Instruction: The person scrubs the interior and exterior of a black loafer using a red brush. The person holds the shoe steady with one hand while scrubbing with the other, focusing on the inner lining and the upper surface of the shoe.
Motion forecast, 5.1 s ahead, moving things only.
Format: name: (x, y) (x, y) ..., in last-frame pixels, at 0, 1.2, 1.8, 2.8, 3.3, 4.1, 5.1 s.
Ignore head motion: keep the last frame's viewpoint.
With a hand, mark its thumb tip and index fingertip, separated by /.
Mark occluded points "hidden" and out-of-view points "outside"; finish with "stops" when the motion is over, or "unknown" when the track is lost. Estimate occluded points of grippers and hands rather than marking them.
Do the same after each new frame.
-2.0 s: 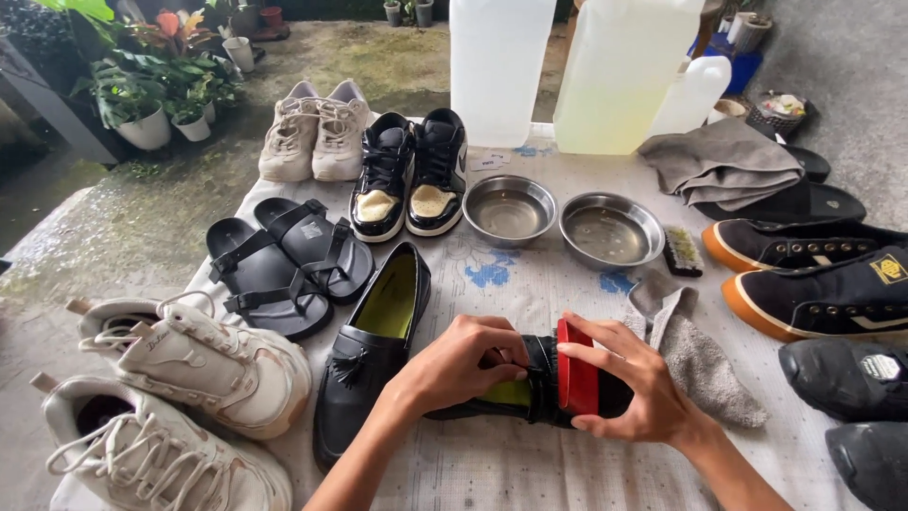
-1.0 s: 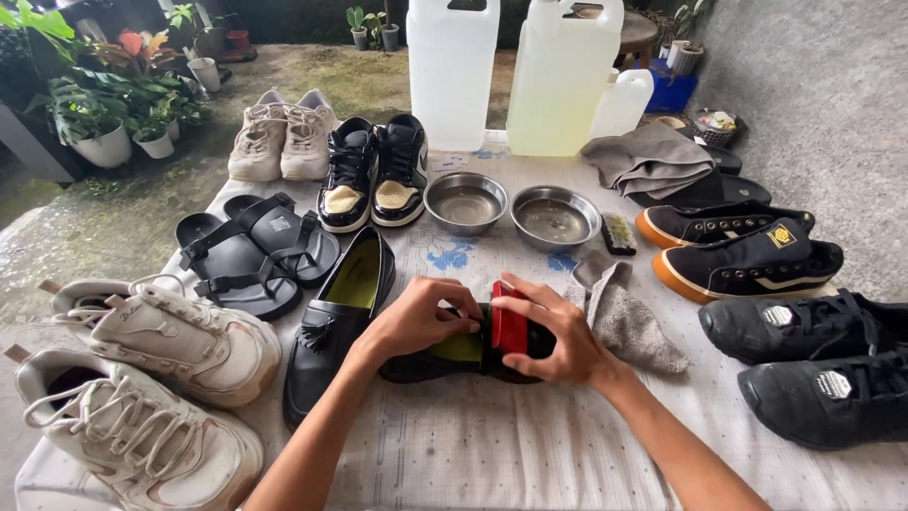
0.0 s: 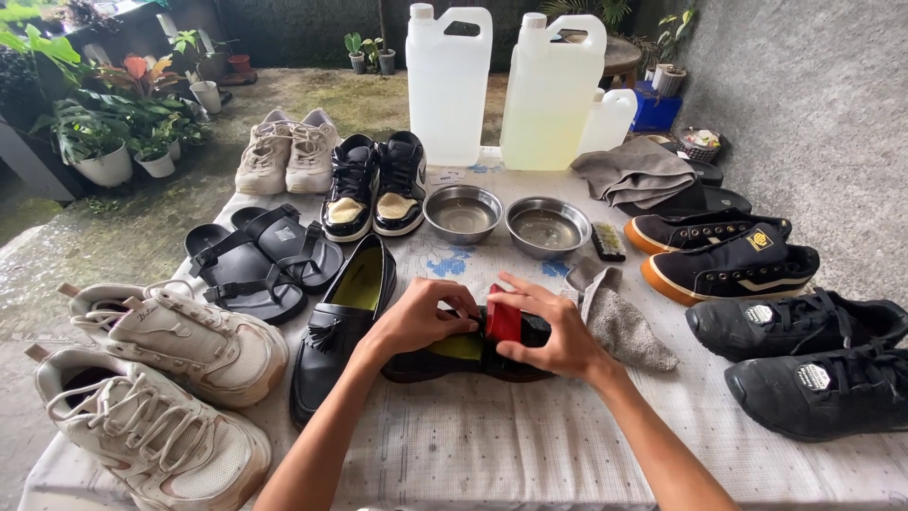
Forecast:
right hand: (493, 350)/(489, 299) (494, 345)/(496, 294) (490, 347)/(489, 294) (502, 372)/(492, 310) (493, 360)/(489, 298) (492, 341)/(495, 283) (497, 346)/(498, 288)

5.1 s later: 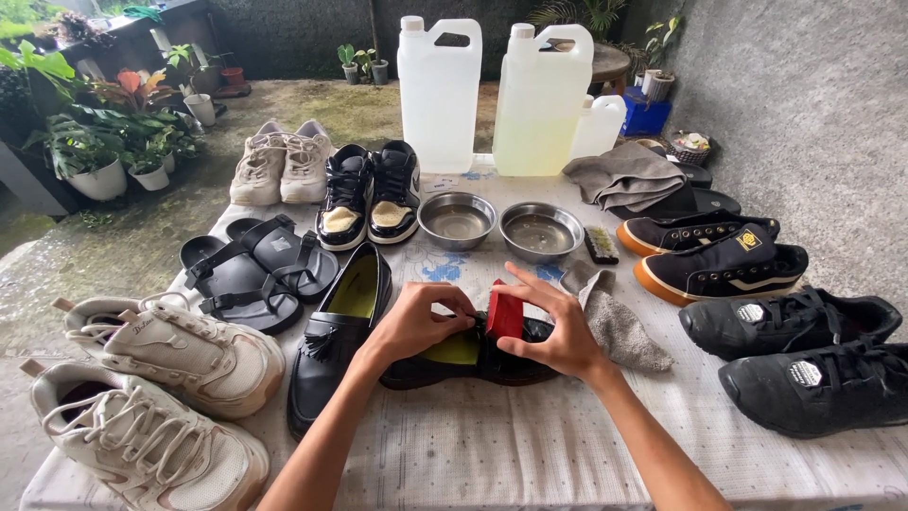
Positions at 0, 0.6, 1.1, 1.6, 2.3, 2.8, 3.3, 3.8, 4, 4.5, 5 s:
red shoe brush: (505, 312) (507, 316) (514, 307) (514, 315) (539, 298) (536, 301) (530, 299) (534, 298) (514, 313) (577, 270) (644, 274)
right hand: (493, 348)/(493, 291) (487, 341)/(490, 297) (495, 335)/(503, 290) (499, 346)/(499, 300) (525, 321)/(529, 281) (523, 318)/(527, 282) (517, 320)/(524, 279) (523, 318)/(530, 281) (505, 346)/(502, 290) (599, 262)/(577, 246) (657, 255)/(653, 265)

